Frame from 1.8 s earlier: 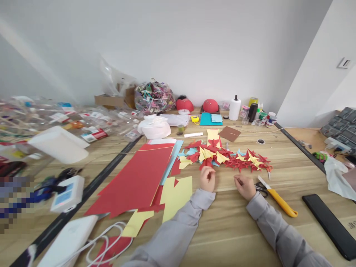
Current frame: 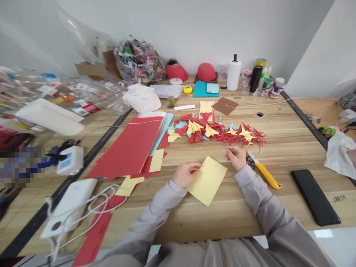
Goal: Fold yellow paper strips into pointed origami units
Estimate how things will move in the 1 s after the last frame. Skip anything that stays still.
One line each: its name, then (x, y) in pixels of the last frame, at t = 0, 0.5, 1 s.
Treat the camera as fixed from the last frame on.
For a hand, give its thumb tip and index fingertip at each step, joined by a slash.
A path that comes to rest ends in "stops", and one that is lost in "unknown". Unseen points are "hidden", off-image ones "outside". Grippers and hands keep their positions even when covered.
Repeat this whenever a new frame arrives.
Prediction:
large yellow paper sheet: (207, 181) (206, 167) (209, 171)
left hand: (204, 172)/(203, 168) (200, 163)/(200, 161) (208, 175)/(209, 170)
right hand: (226, 149)/(225, 150) (222, 156)/(218, 153) (220, 160)/(216, 158)

